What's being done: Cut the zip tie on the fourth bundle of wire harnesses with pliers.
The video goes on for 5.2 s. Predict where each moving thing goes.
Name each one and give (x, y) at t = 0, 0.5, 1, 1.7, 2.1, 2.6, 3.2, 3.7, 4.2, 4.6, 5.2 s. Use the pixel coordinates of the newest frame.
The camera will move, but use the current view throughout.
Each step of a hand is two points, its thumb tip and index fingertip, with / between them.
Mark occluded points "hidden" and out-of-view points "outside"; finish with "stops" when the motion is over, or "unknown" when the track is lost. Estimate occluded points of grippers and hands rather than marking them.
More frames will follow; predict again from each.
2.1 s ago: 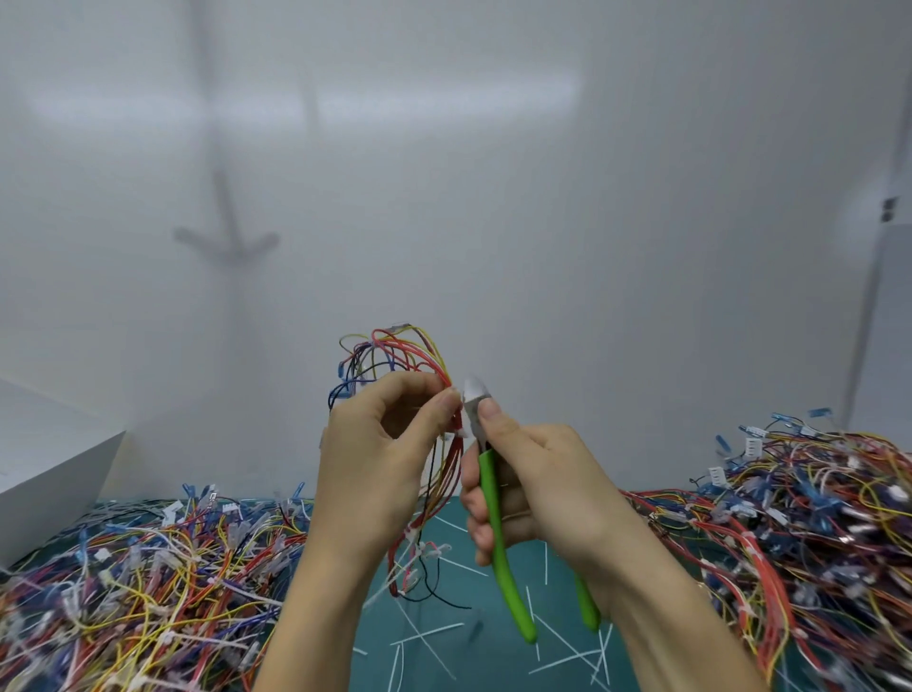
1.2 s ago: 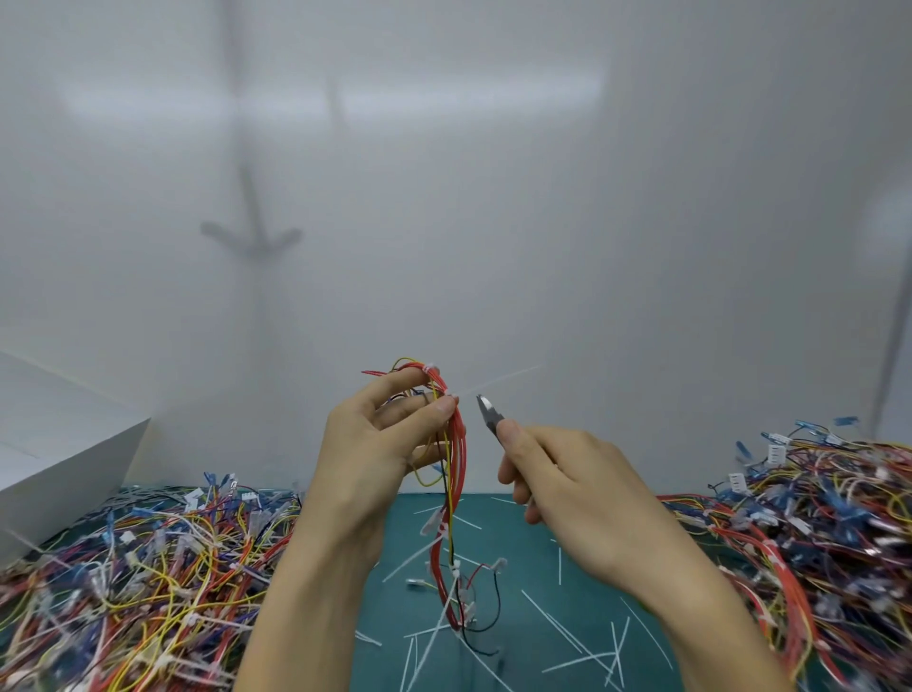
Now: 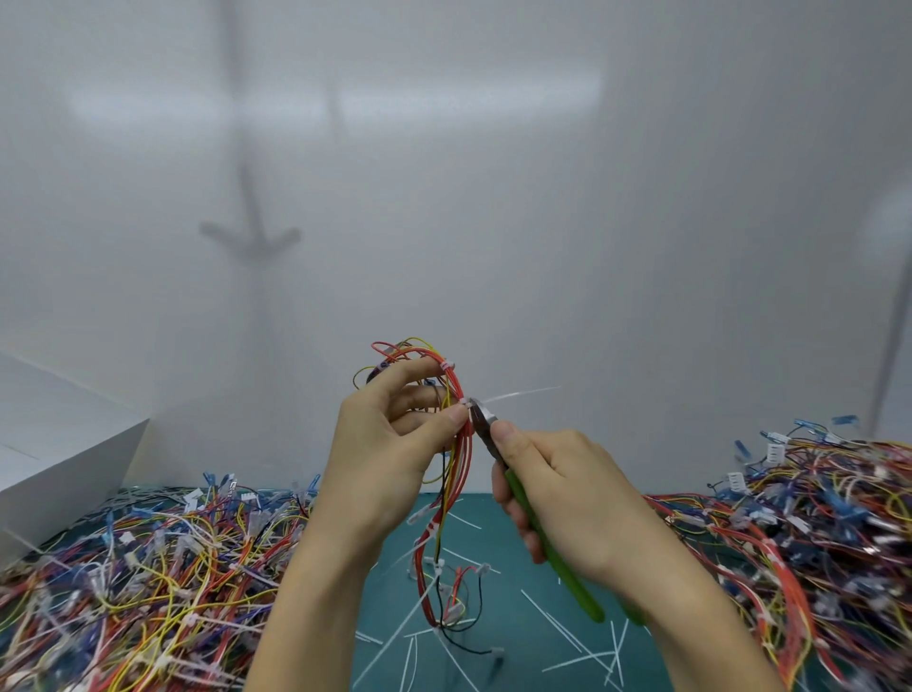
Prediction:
green-handled cutting pliers: (513, 481) (518, 481) (514, 474) (514, 474) (516, 481) (505, 474) (526, 459) (573, 432) (577, 436) (545, 449) (548, 459)
multicolored wire harness: (460, 445) (462, 444) (467, 446) (467, 447) (465, 450) (459, 445) (466, 451) (510, 454) (497, 421) (485, 435) (487, 442)
left hand: (466, 408)/(454, 367) (470, 407)/(460, 360) (473, 407)/(459, 362) (469, 411)/(456, 369) (472, 413)/(460, 369) (459, 403)/(445, 363) (440, 394)/(413, 380) (502, 416)/(461, 407) (490, 426)/(482, 400) (479, 419)/(480, 415) (481, 422)/(486, 430)
right hand: (495, 416)/(504, 504) (496, 414)/(497, 508) (497, 408)/(504, 494) (498, 408)/(504, 499) (497, 412)/(498, 504) (498, 402)/(476, 488) (458, 475)/(474, 478) (512, 420)/(508, 430) (521, 418)/(529, 444) (508, 424)/(539, 475) (497, 436)/(548, 473)

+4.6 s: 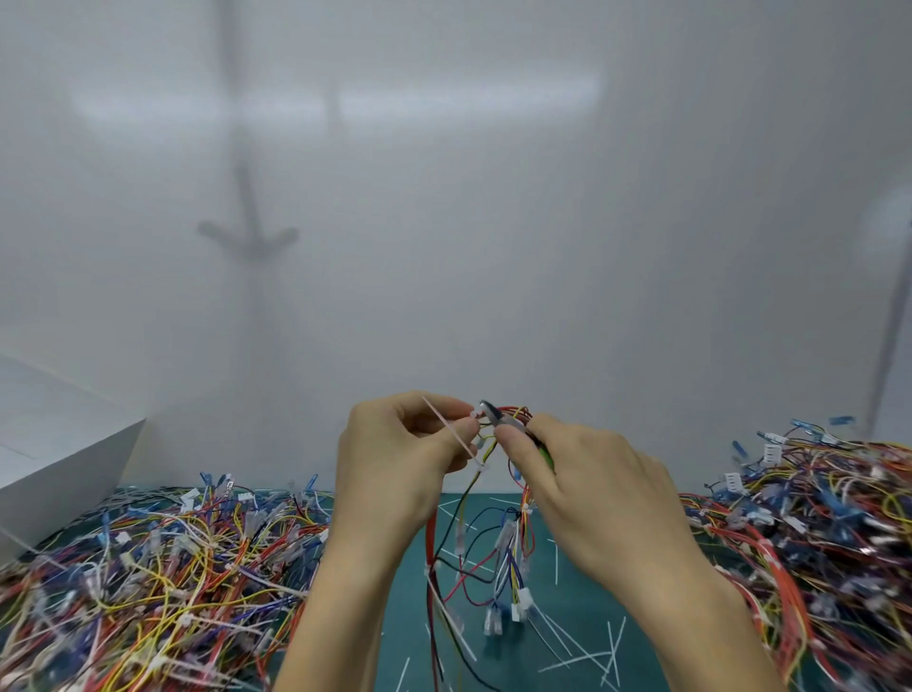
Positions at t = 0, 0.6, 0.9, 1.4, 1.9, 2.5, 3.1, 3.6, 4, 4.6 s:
green-handled cutting pliers: (542, 449) (544, 459) (551, 460) (552, 463) (554, 466) (500, 437) (504, 434) (523, 456) (522, 460) (521, 469)
multicolored wire harness: (482, 435) (483, 442) (486, 442) (486, 442) (486, 443) (484, 441) (470, 433) (454, 422) stops
left hand: (475, 419)/(476, 415) (477, 422)/(482, 430) (476, 428)/(487, 424) (475, 430)/(485, 429) (473, 430)/(484, 428) (473, 431)/(484, 429) (453, 430)/(454, 432) (448, 452)/(438, 407) (459, 442)/(438, 397) (459, 447)/(439, 397)
right hand: (504, 423)/(535, 475) (493, 436)/(544, 474) (500, 442)/(554, 481) (499, 438)/(561, 479) (497, 436)/(564, 490) (498, 437)/(547, 490) (506, 412)/(505, 501) (460, 454)/(479, 469) (478, 431)/(514, 489) (469, 442)/(520, 472)

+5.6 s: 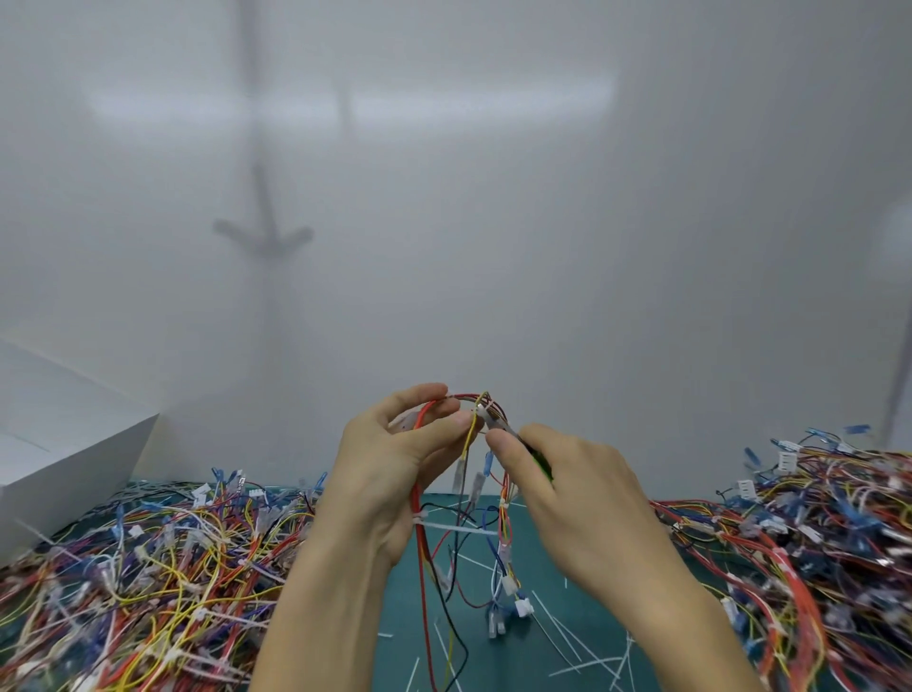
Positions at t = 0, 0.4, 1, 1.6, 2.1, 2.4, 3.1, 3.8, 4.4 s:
green-handled cutting pliers: (539, 459) (536, 460) (549, 456) (554, 461) (515, 416) (510, 418) (512, 420) (515, 420) (535, 479)
multicolored wire harness: (463, 421) (470, 419) (466, 437) (472, 435) (477, 434) stops
left hand: (470, 422)/(453, 392) (471, 416)/(453, 388) (479, 404)/(449, 369) (491, 401)/(450, 365) (497, 402)/(463, 365) (492, 404)/(469, 374) (497, 408)/(472, 367) (499, 409)/(477, 366) (492, 403)/(467, 368)
right hand: (501, 442)/(530, 488) (495, 435)/(528, 484) (505, 423)/(548, 477) (511, 417)/(545, 483) (513, 411)/(536, 486) (509, 414)/(525, 492) (515, 417)/(534, 495) (514, 414)/(530, 505) (519, 408)/(510, 501)

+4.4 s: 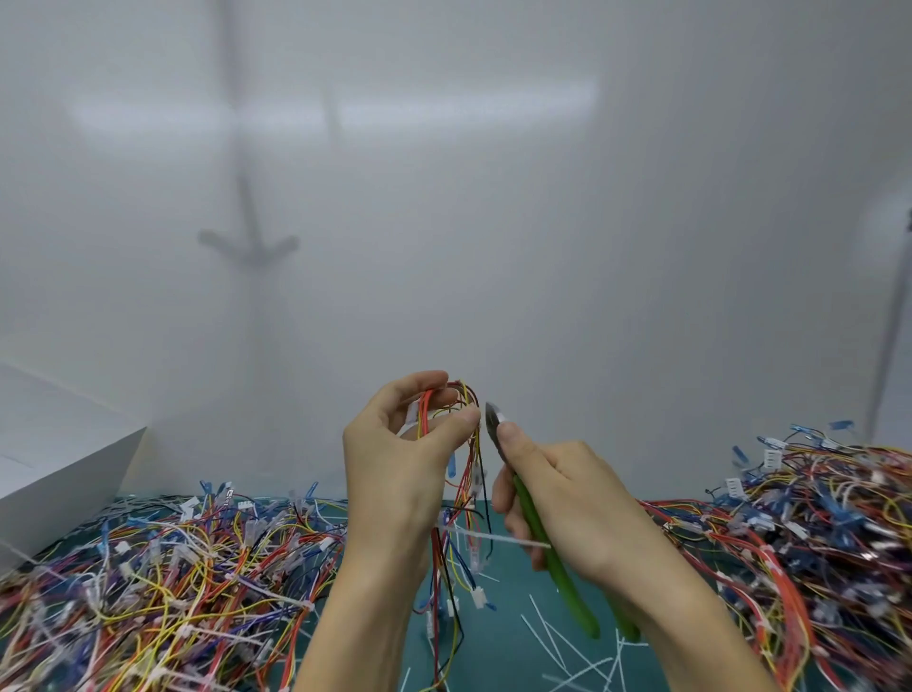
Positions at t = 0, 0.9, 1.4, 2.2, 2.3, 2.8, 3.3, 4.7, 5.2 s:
green-handled cutting pliers: (519, 485) (577, 437) (547, 450) (537, 463) (538, 463) (539, 463) (539, 466) (571, 436) (508, 530)
multicolored wire harness: (465, 445) (516, 480) (473, 465) (461, 469) (462, 469) (460, 472) (460, 472) (534, 496) (427, 506)
left hand: (475, 409)/(450, 375) (515, 461)/(518, 459) (475, 427)/(467, 414) (481, 426)/(480, 411) (480, 430)/(478, 416) (477, 435)/(476, 425) (477, 434)/(476, 426) (510, 484)/(523, 470) (435, 442)/(446, 438)
right hand: (501, 414)/(495, 508) (514, 430)/(519, 451) (494, 419)/(517, 421) (486, 444)/(510, 451) (484, 444)/(519, 457) (481, 448)/(524, 461) (486, 452)/(529, 462) (511, 415)/(521, 450) (431, 551)/(474, 568)

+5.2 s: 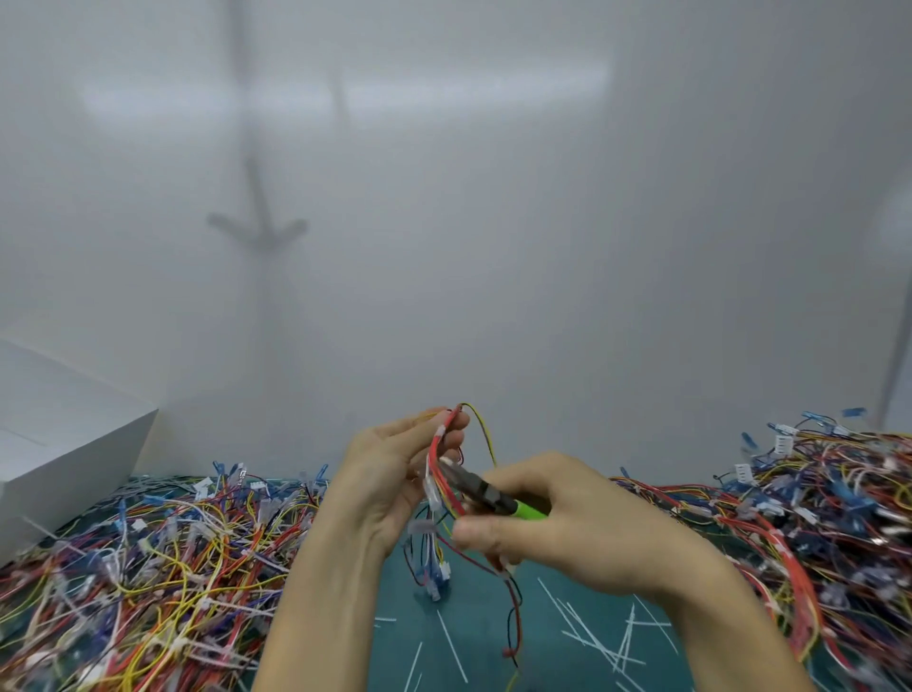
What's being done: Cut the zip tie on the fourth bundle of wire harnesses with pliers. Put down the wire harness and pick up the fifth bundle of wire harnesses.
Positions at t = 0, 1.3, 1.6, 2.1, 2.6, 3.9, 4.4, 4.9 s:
green-handled cutting pliers: (522, 509) (539, 451) (547, 476) (642, 605) (634, 615) (570, 603) stops
multicolored wire harness: (442, 485) (478, 463) (443, 478) (409, 496) (429, 505) (581, 461) (576, 455) (587, 455)
left hand: (449, 423)/(459, 419) (424, 346)/(473, 385) (417, 377)/(424, 365) (420, 383)/(439, 382) (456, 399)/(476, 394) (512, 380)/(506, 371) (461, 346)/(467, 328) (448, 342)/(459, 343)
right hand: (448, 528)/(490, 545) (469, 482)/(478, 464) (497, 422)/(494, 477) (540, 555)/(571, 541) (518, 542)/(555, 531) (569, 370)/(547, 355) (563, 373)/(548, 362) (574, 368)/(565, 346)

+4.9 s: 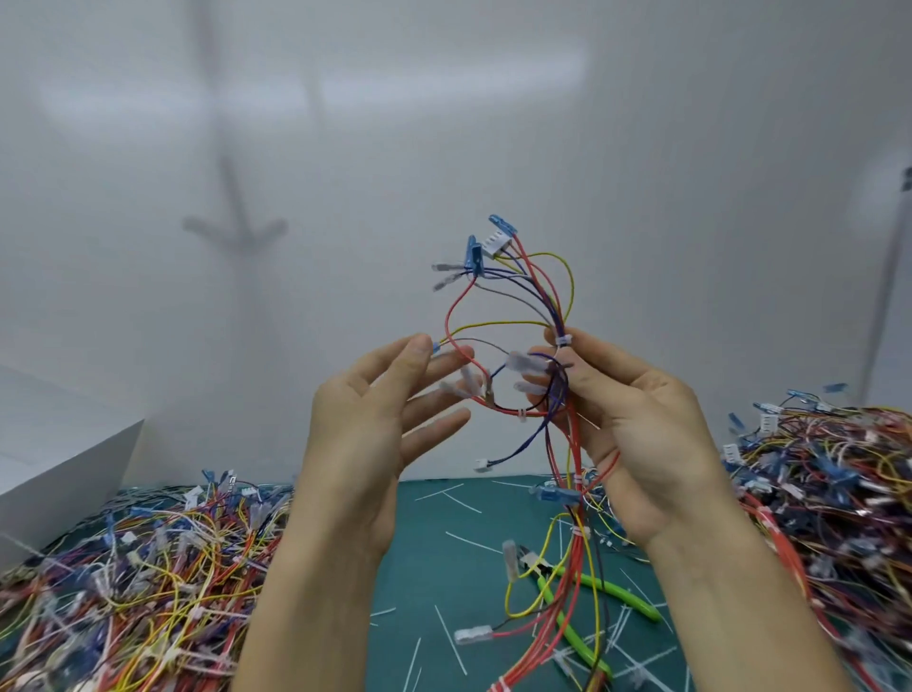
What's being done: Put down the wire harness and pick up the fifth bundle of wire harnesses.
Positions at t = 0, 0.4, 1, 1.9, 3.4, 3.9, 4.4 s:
multicolored wire harness: (573, 442) (577, 440) (577, 434) (467, 436) (585, 366) (576, 364) (579, 359)
left hand: (430, 337)/(441, 337) (485, 387)/(480, 385) (512, 396)/(521, 451) (471, 390)/(469, 367) (487, 476)/(487, 485) (437, 412)/(462, 429) (452, 432)/(475, 445)
right hand: (556, 356)/(546, 335) (573, 357)/(552, 335) (584, 349)/(572, 327) (510, 415)/(503, 409) (629, 331)/(611, 320) (616, 336)/(598, 326) (622, 332)/(604, 323)

